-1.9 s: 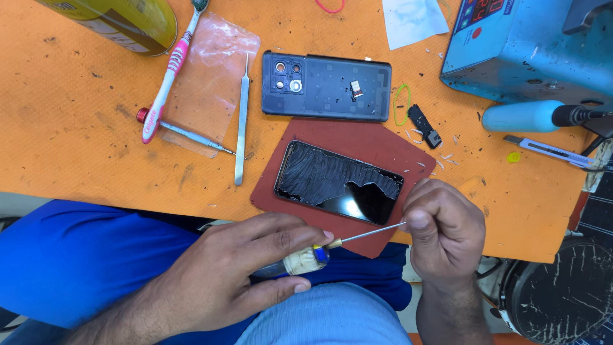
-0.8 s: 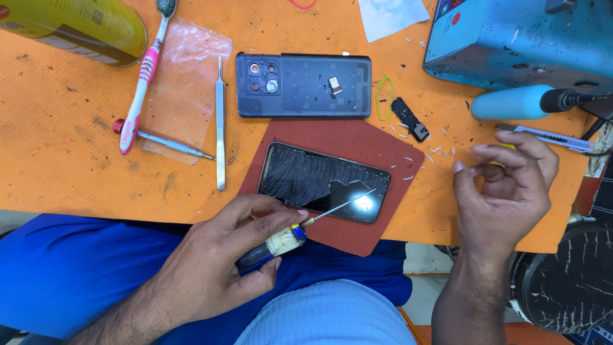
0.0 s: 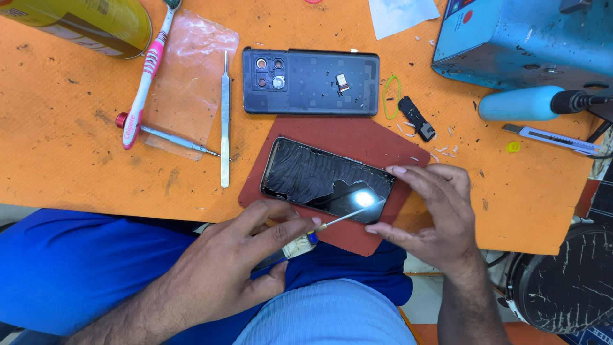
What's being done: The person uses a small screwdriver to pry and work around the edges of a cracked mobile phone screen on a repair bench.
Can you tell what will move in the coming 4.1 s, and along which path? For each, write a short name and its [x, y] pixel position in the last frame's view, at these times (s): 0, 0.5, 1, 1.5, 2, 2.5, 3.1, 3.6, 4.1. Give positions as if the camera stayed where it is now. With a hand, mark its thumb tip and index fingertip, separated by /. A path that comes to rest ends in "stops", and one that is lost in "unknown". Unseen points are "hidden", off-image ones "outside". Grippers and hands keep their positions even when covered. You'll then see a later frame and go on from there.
blue and yellow screwdriver: [299, 245] [309, 244] [314, 240] [297, 241] [259, 249] [291, 259] [312, 264] [320, 263] [304, 247]
left hand: [281, 271]/[312, 223] [290, 268]/[318, 228] [295, 267]/[318, 221] [278, 271]/[302, 220] [246, 284]/[266, 226] [288, 311]/[303, 240] [298, 305]/[321, 245] [301, 298]/[324, 241] [286, 273]/[317, 227]
right hand: [367, 232]/[400, 171] [368, 216]/[397, 168] [367, 213]/[394, 168] [366, 213]/[383, 179] [367, 211]/[386, 175] [379, 220]/[382, 218] [417, 201]/[417, 213] [462, 193]/[449, 203] [461, 167]/[490, 156]

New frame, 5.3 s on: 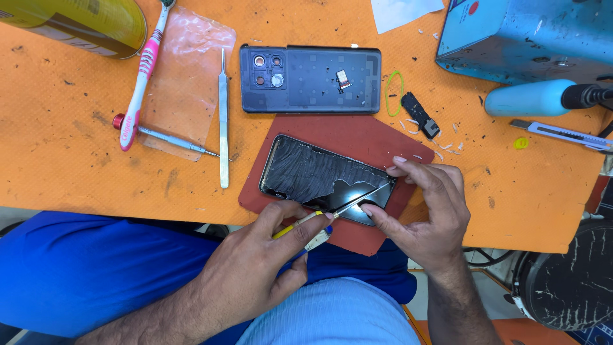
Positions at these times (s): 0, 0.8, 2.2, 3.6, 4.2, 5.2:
blue and yellow screwdriver: [316, 238] [256, 247] [331, 277] [321, 238] stops
left hand: [298, 265]/[324, 217] [234, 282]/[268, 218] [314, 325]/[343, 257] [304, 266]/[327, 211] stops
right hand: [362, 207]/[395, 161] [366, 206]/[392, 170] [493, 216]/[449, 222] [369, 206]/[402, 158] [370, 204]/[403, 158] [370, 198]/[402, 156]

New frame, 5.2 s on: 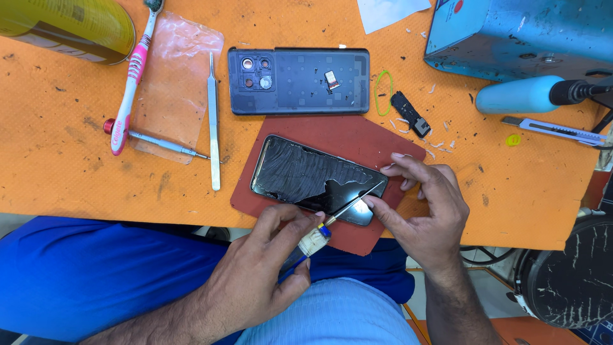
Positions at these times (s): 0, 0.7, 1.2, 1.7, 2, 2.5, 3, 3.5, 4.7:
blue and yellow screwdriver: [313, 241] [307, 238] [286, 248] [224, 270] [257, 266] [298, 281] [303, 300] [294, 252] [232, 255]
left hand: [302, 272]/[318, 212] [297, 272]/[309, 211] [277, 280]/[294, 221] [205, 308]/[233, 245] [248, 311]/[268, 243] [298, 322]/[317, 254] [302, 330]/[323, 285] [284, 281]/[297, 222] [224, 291]/[242, 227]
right hand: [365, 200]/[395, 158] [365, 199]/[395, 160] [366, 200]/[385, 177] [366, 200]/[383, 176] [388, 212]/[399, 182] [404, 236]/[378, 236] [600, 199]/[545, 215] [401, 191]/[413, 178] [353, 201]/[363, 178]

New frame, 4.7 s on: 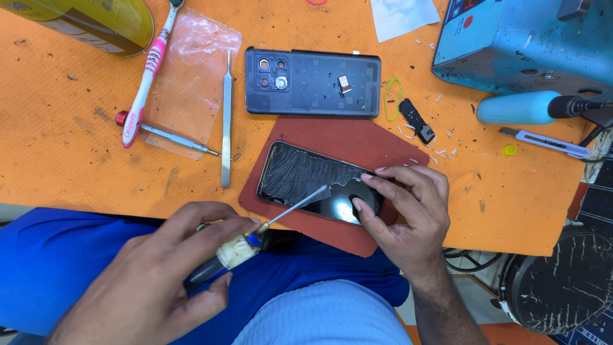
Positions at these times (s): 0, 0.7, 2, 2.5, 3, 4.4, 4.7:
blue and yellow screwdriver: [238, 250] [307, 271] [298, 242] [297, 238] [244, 251] [300, 281] [303, 270]
left hand: [228, 285]/[249, 222] [303, 321]/[323, 249] [286, 275]/[307, 215] [284, 272]/[306, 207] [235, 286]/[255, 221] [299, 323]/[320, 260] [305, 312]/[321, 248]
right hand: [357, 201]/[369, 179] [401, 225]/[377, 231] [381, 194]/[393, 180] [359, 203]/[367, 190] [359, 201]/[366, 190] [599, 217]/[524, 228] [425, 237]/[411, 216]

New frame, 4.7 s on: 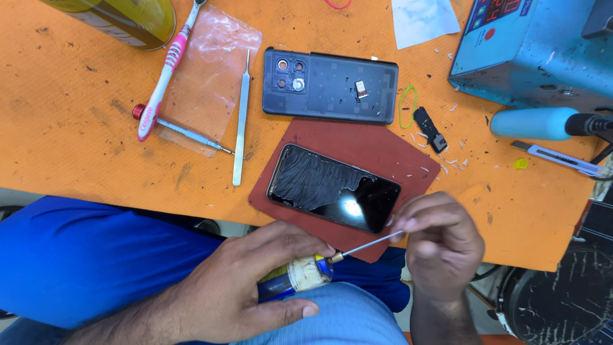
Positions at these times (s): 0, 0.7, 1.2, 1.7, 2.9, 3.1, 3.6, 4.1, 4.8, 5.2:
blue and yellow screwdriver: [308, 272] [318, 279] [300, 249] [297, 241] [308, 244] [308, 242] [306, 235] [306, 242] [303, 300] [325, 278]
left hand: [309, 314]/[327, 250] [309, 322]/[335, 256] [291, 282]/[309, 220] [288, 274]/[307, 211] [291, 274]/[317, 221] [292, 270]/[316, 218] [290, 267]/[317, 204] [295, 273]/[321, 214] [299, 324]/[316, 278] [320, 314]/[343, 267]
right hand: [433, 244]/[418, 222] [463, 216]/[443, 229] [379, 209]/[422, 166] [355, 232]/[399, 180] [361, 226]/[385, 201] [360, 225]/[382, 204] [355, 228]/[378, 204] [345, 232]/[380, 206] [360, 241]/[394, 207] [379, 253]/[394, 236]

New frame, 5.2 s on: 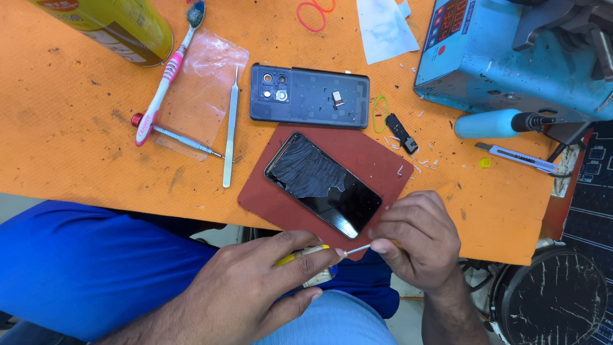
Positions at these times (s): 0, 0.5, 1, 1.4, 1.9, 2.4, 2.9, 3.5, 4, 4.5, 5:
blue and yellow screwdriver: [316, 268] [332, 269] [330, 267] [277, 246] [289, 249] [287, 245] [284, 243] [277, 294] [288, 285] [307, 281] [285, 255]
left hand: [312, 302]/[331, 257] [322, 306]/[343, 258] [316, 303]/[341, 254] [272, 273]/[284, 219] [276, 277]/[296, 227] [272, 277]/[290, 224] [276, 275]/[291, 216] [256, 329]/[293, 274] [277, 322]/[302, 269] [292, 314]/[319, 257] [275, 284]/[293, 237]
right hand: [365, 243]/[378, 229] [406, 227]/[411, 235] [416, 214]/[413, 229] [517, 183]/[488, 199] [395, 185]/[402, 177] [345, 216]/[349, 208] [340, 221]/[349, 209] [328, 225]/[355, 208] [341, 263]/[353, 247] [386, 232]/[400, 237] [440, 173]/[453, 169]

